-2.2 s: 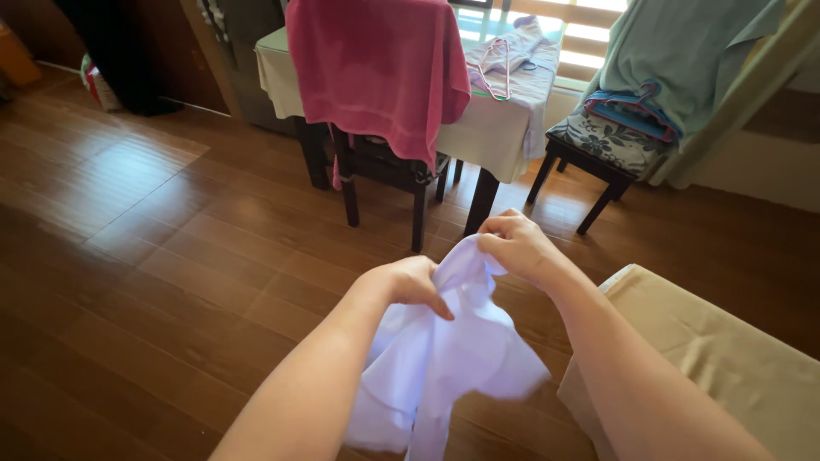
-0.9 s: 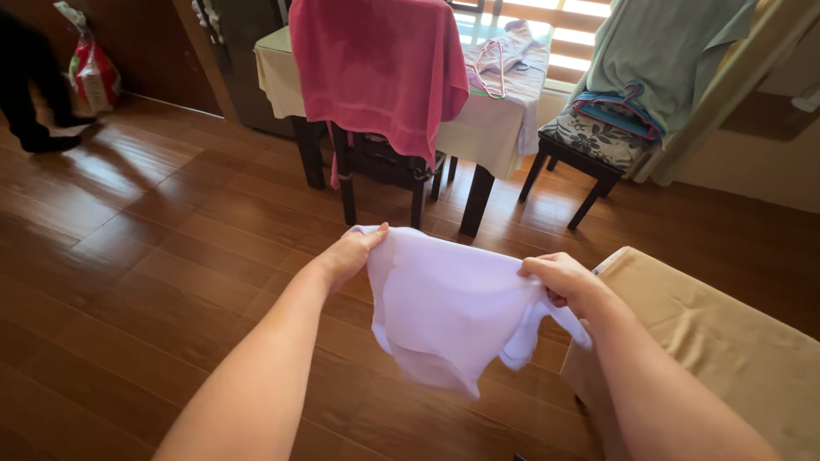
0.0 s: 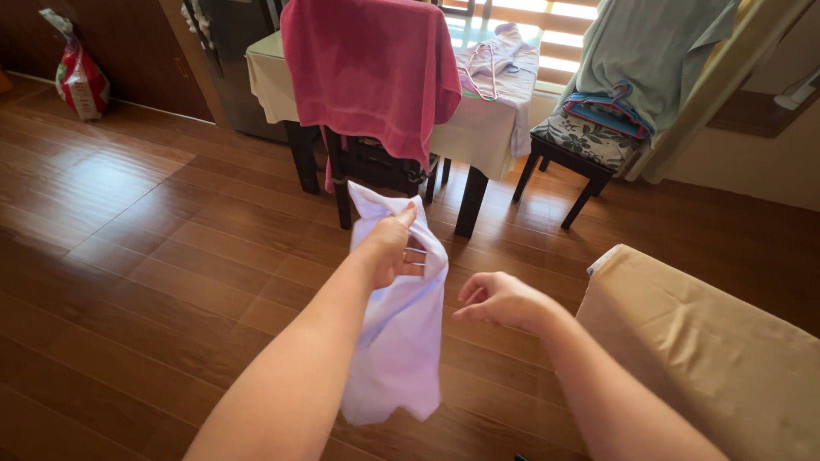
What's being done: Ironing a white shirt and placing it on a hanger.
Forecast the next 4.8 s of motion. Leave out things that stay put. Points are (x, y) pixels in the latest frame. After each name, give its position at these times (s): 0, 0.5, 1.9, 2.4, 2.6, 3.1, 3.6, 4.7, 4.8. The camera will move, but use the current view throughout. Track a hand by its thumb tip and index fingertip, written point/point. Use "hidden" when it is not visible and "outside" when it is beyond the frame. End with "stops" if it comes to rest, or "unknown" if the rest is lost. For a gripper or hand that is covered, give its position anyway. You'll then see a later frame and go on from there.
white short-sleeved shirt: (400, 327) (422, 274) (446, 285) (443, 295) (442, 297) (444, 300) (435, 295) (497, 323) (499, 324)
left hand: (415, 203)/(427, 226) (414, 190)/(437, 215) (397, 213)/(399, 213) (406, 213)/(409, 215) (403, 214)/(406, 217) (404, 215)/(408, 217) (437, 217)/(438, 216) (452, 280)/(448, 281) (449, 281)/(446, 288)
right hand: (459, 317)/(465, 302) (463, 265)/(459, 260) (532, 281)/(533, 287) (544, 276)/(553, 285) (542, 275)/(549, 285) (544, 276)/(553, 284) (473, 272)/(494, 245) (600, 183)/(586, 184) (620, 214)/(605, 216)

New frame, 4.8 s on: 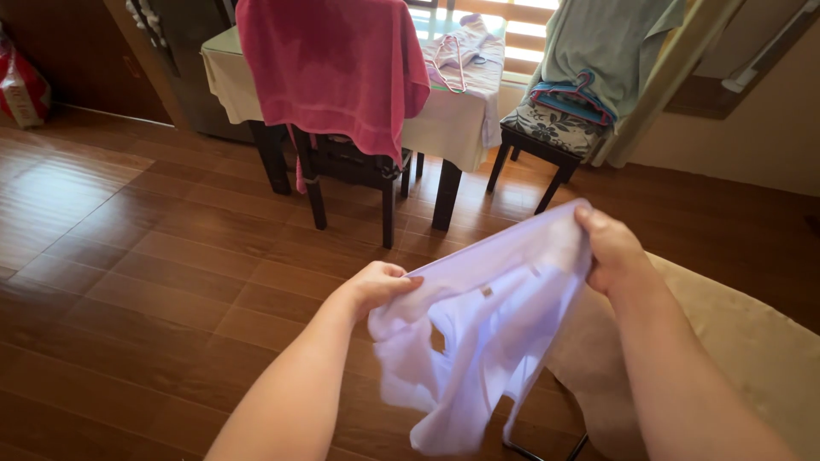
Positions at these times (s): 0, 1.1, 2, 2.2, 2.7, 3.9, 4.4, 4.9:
white short-sleeved shirt: (477, 320) (487, 317) (502, 311) (491, 302) (491, 274) (813, 433) (717, 412) (688, 376)
left hand: (423, 282)/(418, 288) (440, 253)/(443, 249) (514, 249)/(502, 242) (506, 216)/(499, 214) (488, 216)/(480, 218) (745, 313)/(733, 265) (562, 361)/(549, 349) (547, 285)/(516, 298)
right hand: (582, 204)/(567, 206) (566, 256)/(556, 260) (522, 287)/(533, 271) (509, 340)/(548, 319) (567, 299)/(561, 293) outside outside outside

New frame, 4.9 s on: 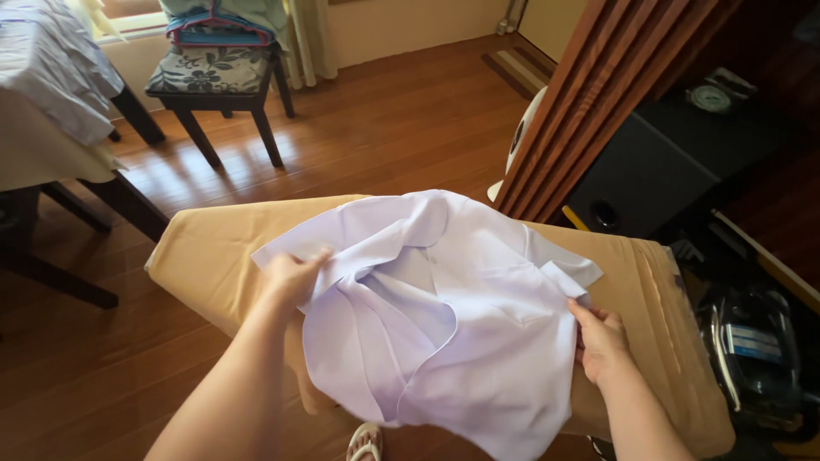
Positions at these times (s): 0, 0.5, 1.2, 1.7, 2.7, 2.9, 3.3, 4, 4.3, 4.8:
white short-sleeved shirt: (442, 314) (434, 319) (453, 316) (524, 343) (546, 323) (551, 342) (519, 360) (583, 299) stops
left hand: (330, 254)/(309, 278) (312, 313)/(302, 315) (390, 345)/(385, 335) (453, 328)/(455, 344) (467, 293)/(462, 280) (466, 302)/(447, 270) (386, 280)/(369, 261) (262, 282)/(252, 273) (188, 220)/(184, 211) (154, 84)/(152, 86)
right hand: (570, 301)/(579, 307) (535, 357)/(546, 342) (454, 342)/(460, 370) (525, 427)/(524, 408) (541, 422)/(541, 419) (555, 427)/(562, 432) (525, 353)/(547, 339) (313, 281)/(317, 272) (214, 209)/(219, 206) (134, 79)/(141, 80)

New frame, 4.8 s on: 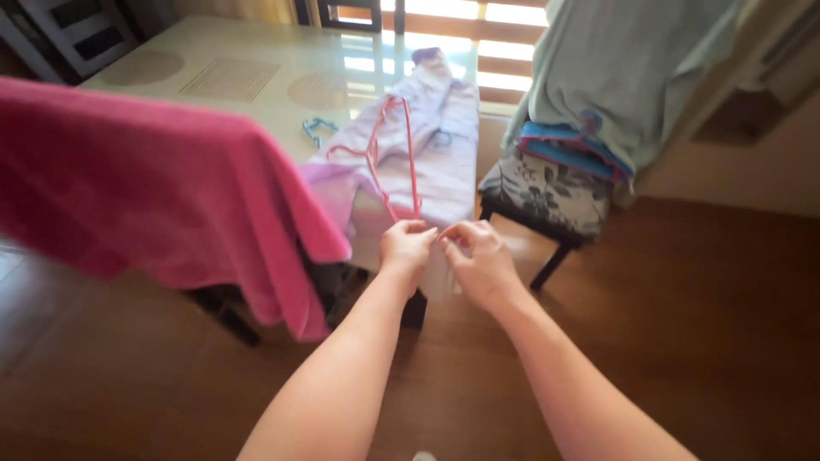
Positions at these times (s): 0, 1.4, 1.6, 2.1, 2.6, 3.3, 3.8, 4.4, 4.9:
pink plastic hanger: (392, 156) (710, 333) outside outside outside outside outside outside outside
left hand: (437, 224)/(429, 219) (591, 287)/(584, 300) (707, 401)/(677, 411) outside outside outside outside outside outside
right hand: (444, 243)/(446, 239) (675, 314)/(697, 297) outside outside outside outside outside outside outside

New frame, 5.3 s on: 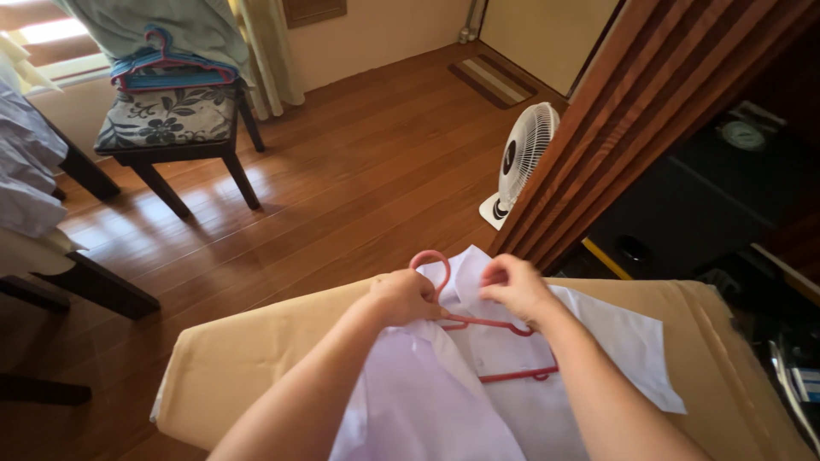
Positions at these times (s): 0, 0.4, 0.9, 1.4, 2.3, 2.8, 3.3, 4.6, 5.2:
white short-sleeved shirt: (480, 371) (474, 378) (498, 396) (533, 426) outside outside outside outside outside
pink plastic hanger: (455, 343) (440, 359) (462, 360) (512, 349) (421, 438) stops
left hand: (443, 318)/(424, 312) (422, 329)/(408, 328) (442, 333)/(430, 329) (504, 319)/(498, 299) outside/(320, 408) (320, 364)/(319, 360) (232, 330)/(219, 330) (302, 305)/(285, 302) (388, 455)/outside
right hand: (481, 293)/(485, 277) (465, 344)/(488, 305) (575, 338)/(566, 329) (553, 330)/(547, 335) (517, 393)/(501, 379) (500, 329)/(492, 325) (501, 277)/(507, 263) (524, 306)/(540, 299) (425, 386)/(426, 374)

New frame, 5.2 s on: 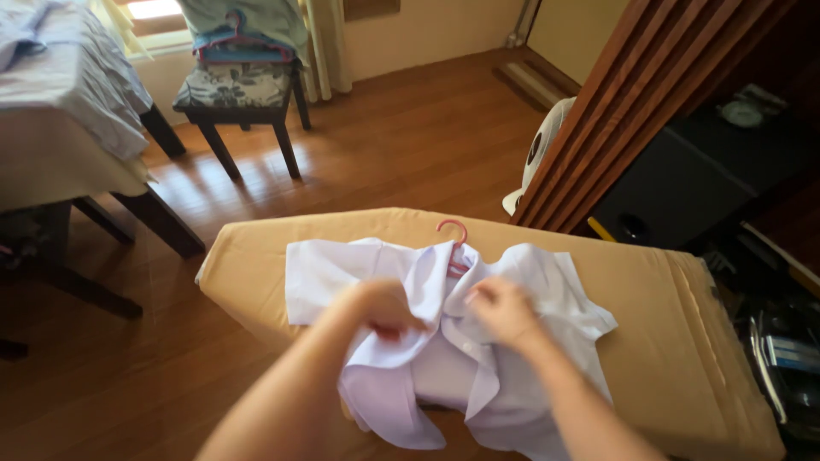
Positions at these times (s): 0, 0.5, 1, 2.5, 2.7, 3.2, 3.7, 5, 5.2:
white short-sleeved shirt: (455, 339) (472, 338) (479, 344) (454, 320) (458, 317) (458, 320) (483, 332) (506, 341) (494, 338)
left hand: (429, 333)/(394, 334) (333, 254)/(314, 251) (363, 234)/(355, 222) (441, 265)/(452, 264) (449, 255)/(459, 248) (440, 255)/(442, 241) (449, 252)/(454, 228) (472, 325)/(465, 317) (452, 331)/(443, 319)
right hand: (471, 298)/(473, 293) (603, 322)/(619, 310) (610, 279)/(610, 269) (488, 264)/(471, 258) (485, 258)/(476, 255) (505, 265)/(491, 258) (562, 280)/(549, 283) (498, 349)/(508, 319) (489, 346)/(482, 331)

